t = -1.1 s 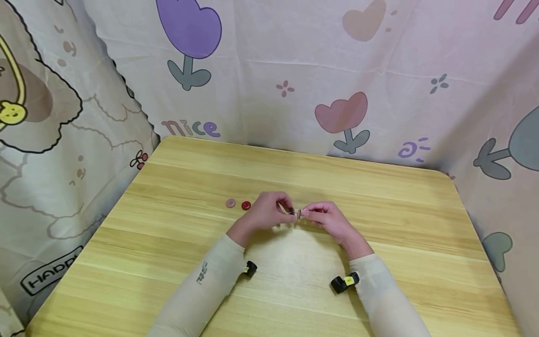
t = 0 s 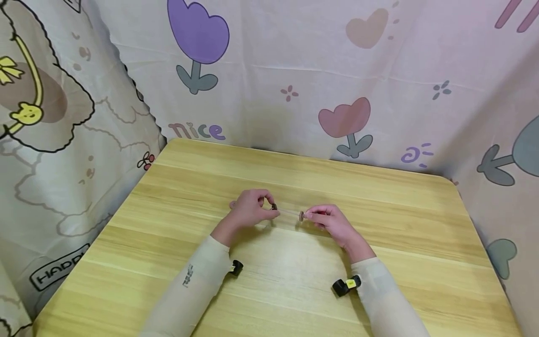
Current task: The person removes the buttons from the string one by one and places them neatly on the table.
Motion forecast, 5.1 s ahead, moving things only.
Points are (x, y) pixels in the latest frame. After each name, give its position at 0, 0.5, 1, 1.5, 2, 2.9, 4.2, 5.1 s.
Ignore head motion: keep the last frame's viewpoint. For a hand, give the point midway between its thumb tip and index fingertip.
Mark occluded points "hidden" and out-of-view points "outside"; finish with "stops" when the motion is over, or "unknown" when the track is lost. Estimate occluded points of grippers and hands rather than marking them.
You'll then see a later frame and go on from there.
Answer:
dark brown button: (274, 207) (264, 204) (252, 199) (242, 196) (233, 196) (225, 195) (219, 200) hidden
thin string: (290, 213) (285, 211) (278, 209) (274, 208) (271, 206) (268, 206) (294, 223) (295, 223)
left hand: (271, 211) (261, 208) (248, 203) (238, 199) (229, 201) (222, 199) (213, 203) (245, 199)

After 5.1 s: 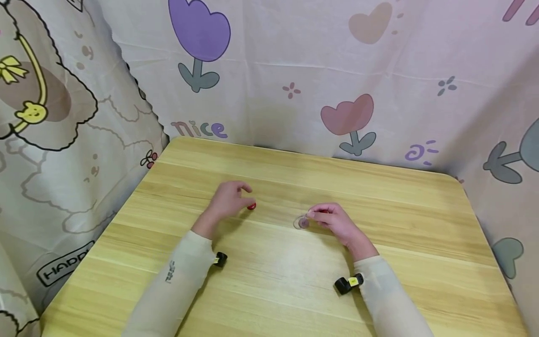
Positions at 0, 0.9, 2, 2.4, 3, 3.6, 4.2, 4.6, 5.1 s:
pink button: (303, 222) (304, 222) (311, 217) (306, 214) (307, 212) (304, 214) (303, 216) (296, 214) (284, 210)
thin string: (296, 221) (299, 219) (299, 212) (298, 209) (298, 208) (301, 212) (306, 219) (303, 217) (296, 214)
left hand: (246, 197) (291, 228) (286, 204) (286, 203) (290, 208) (293, 213) (300, 220) (293, 220) (280, 214)

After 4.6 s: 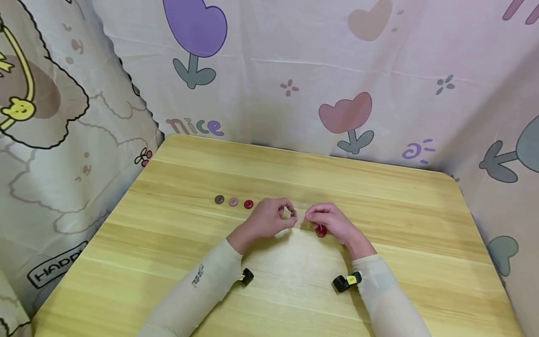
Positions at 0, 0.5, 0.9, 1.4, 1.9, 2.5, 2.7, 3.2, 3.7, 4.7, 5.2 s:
pink button: (294, 213) (282, 210) (272, 206) (266, 204) (260, 202) (251, 199) (250, 198) (245, 197) (242, 209) hidden hidden
thin string: (301, 216) (294, 213) (290, 211) (288, 210) (285, 208) (281, 207) (281, 206) (298, 217) (300, 217) stops
left hand: (291, 219) (278, 214) (269, 209) (263, 207) (256, 206) (247, 203) (246, 202) (241, 201) (238, 215) (250, 212) (292, 212)

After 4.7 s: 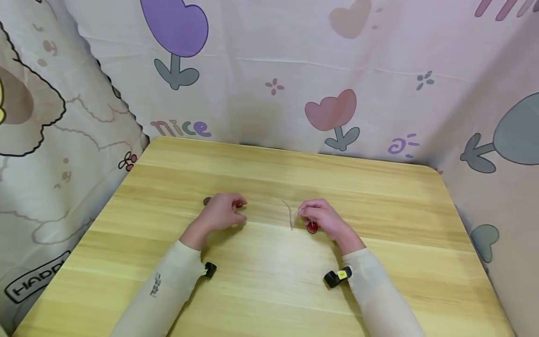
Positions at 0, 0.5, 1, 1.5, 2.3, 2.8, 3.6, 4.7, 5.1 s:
red button: (312, 227) (312, 227) (312, 226) (311, 226) (302, 212) (302, 204) (300, 204) (294, 210) (296, 208)
thin string: (291, 215) (292, 215) (294, 214) (292, 210) (289, 197) (289, 196) (285, 197) (288, 198) (290, 202)
left hand: (239, 213) (281, 211) (292, 218) (285, 210) (275, 191) (274, 192) (270, 192) (279, 194) (283, 199)

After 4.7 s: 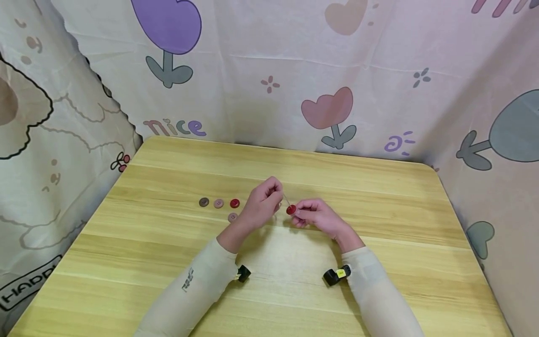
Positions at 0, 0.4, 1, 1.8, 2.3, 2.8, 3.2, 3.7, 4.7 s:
red button: (291, 210) (293, 208) (293, 210) (293, 211) (293, 211) (292, 211) (287, 208) (281, 204) (265, 196)
thin string: (285, 198) (288, 202) (288, 208) (287, 210) (286, 210) (283, 210) (291, 210) (289, 208) (281, 203)
left hand: (276, 194) (280, 199) (280, 209) (284, 214) (289, 216) (287, 216) (284, 212) (278, 209) (261, 200)

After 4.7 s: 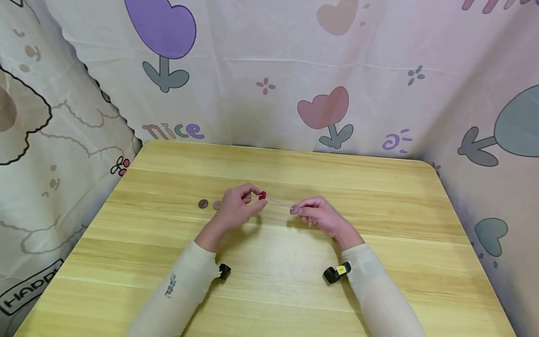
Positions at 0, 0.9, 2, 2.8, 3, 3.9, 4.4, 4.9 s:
red button: (262, 196) (249, 192) (236, 190) (226, 187) (223, 187) (212, 183) (210, 185) (209, 198)
thin string: (279, 203) (272, 201) (266, 199) (261, 198) (260, 198) (254, 197) (275, 215) (274, 215)
left hand: (258, 200) (245, 197) (232, 195) (221, 193) (219, 192) (207, 189) (204, 191) (205, 203)

